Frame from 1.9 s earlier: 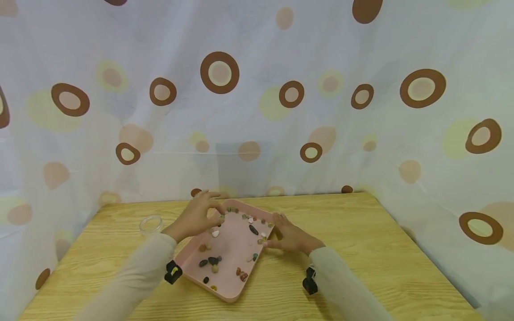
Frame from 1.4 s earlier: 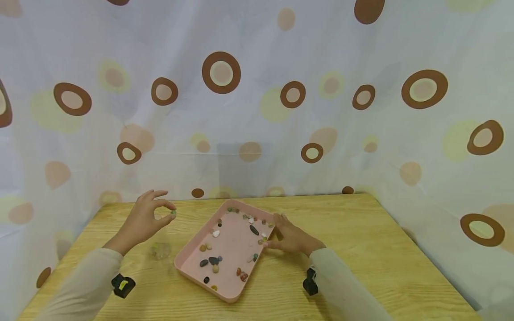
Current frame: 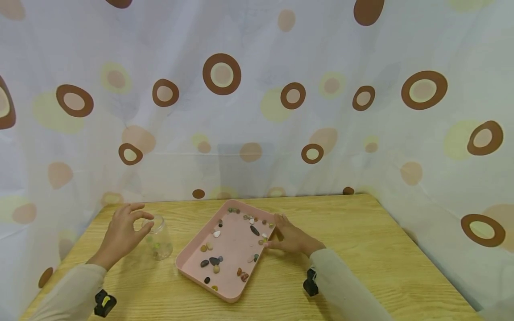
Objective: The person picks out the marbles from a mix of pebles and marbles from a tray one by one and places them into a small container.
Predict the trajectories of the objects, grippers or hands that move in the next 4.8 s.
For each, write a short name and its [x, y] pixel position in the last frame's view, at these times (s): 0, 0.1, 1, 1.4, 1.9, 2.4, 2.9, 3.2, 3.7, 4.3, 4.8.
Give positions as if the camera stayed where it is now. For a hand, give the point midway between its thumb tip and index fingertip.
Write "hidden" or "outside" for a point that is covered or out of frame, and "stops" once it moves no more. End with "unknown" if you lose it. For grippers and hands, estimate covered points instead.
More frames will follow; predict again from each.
yellowish glass marble: [262, 243] [262, 243] [262, 243] [262, 243] [262, 243] [262, 243] hidden hidden hidden hidden [255, 221]
left hand: [164, 220] [164, 220] [170, 216] [190, 213] [228, 215] [257, 226] [270, 235] [271, 235] [272, 235] [271, 232] [263, 218]

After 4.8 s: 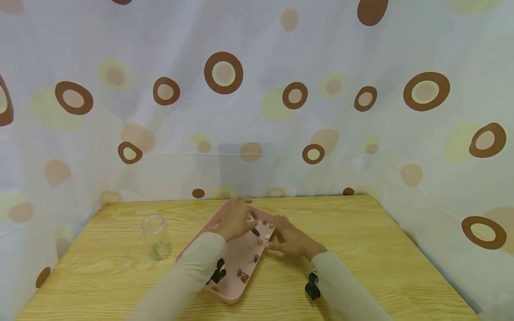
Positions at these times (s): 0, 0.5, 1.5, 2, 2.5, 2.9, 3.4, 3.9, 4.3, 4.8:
yellowish glass marble: [256, 221] [229, 208] [153, 216] [152, 221] hidden hidden hidden hidden hidden hidden
left hand: [263, 218] [237, 207] [163, 215] [162, 220] [161, 221] [161, 222] [171, 213] [232, 213] [259, 219] [271, 224]

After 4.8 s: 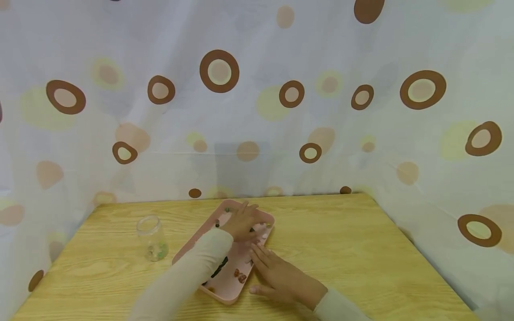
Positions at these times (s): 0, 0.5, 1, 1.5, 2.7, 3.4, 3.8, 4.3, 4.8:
amber glass marble: [268, 226] hidden hidden hidden hidden [220, 201] [193, 200] [162, 212] [147, 221]
left hand: [269, 224] [272, 223] [273, 222] [274, 224] [270, 220] [228, 202] [201, 201] [171, 213] [156, 221]

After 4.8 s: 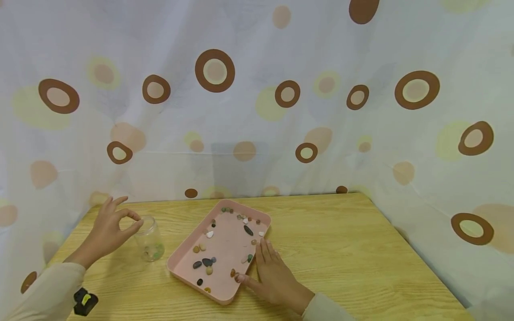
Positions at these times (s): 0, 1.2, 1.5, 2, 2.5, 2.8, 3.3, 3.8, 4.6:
left hand: [151, 221] [152, 222] [158, 215] [198, 198] [240, 201] [254, 210] [262, 216] [263, 217] [266, 221]

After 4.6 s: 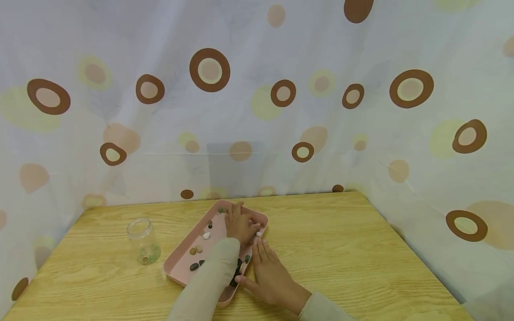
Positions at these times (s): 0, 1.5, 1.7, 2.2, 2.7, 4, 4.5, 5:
reddish brown marble: hidden hidden hidden [243, 217] [201, 211] [137, 228] hidden hidden
left hand: [263, 221] [268, 226] [267, 225] [250, 215] [209, 212] [147, 227] [153, 226] [198, 207]

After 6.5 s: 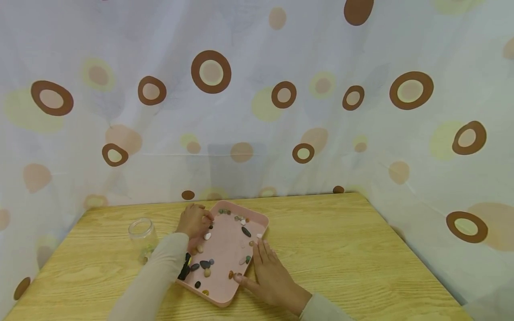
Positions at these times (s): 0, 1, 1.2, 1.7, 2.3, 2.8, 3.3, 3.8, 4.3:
gray-green glass marble: [212, 222] [216, 218] [221, 209] [204, 206] [165, 214] [143, 222] [141, 225] hidden hidden
left hand: [220, 219] [224, 215] [228, 207] [211, 205] [174, 215] [153, 222] stops

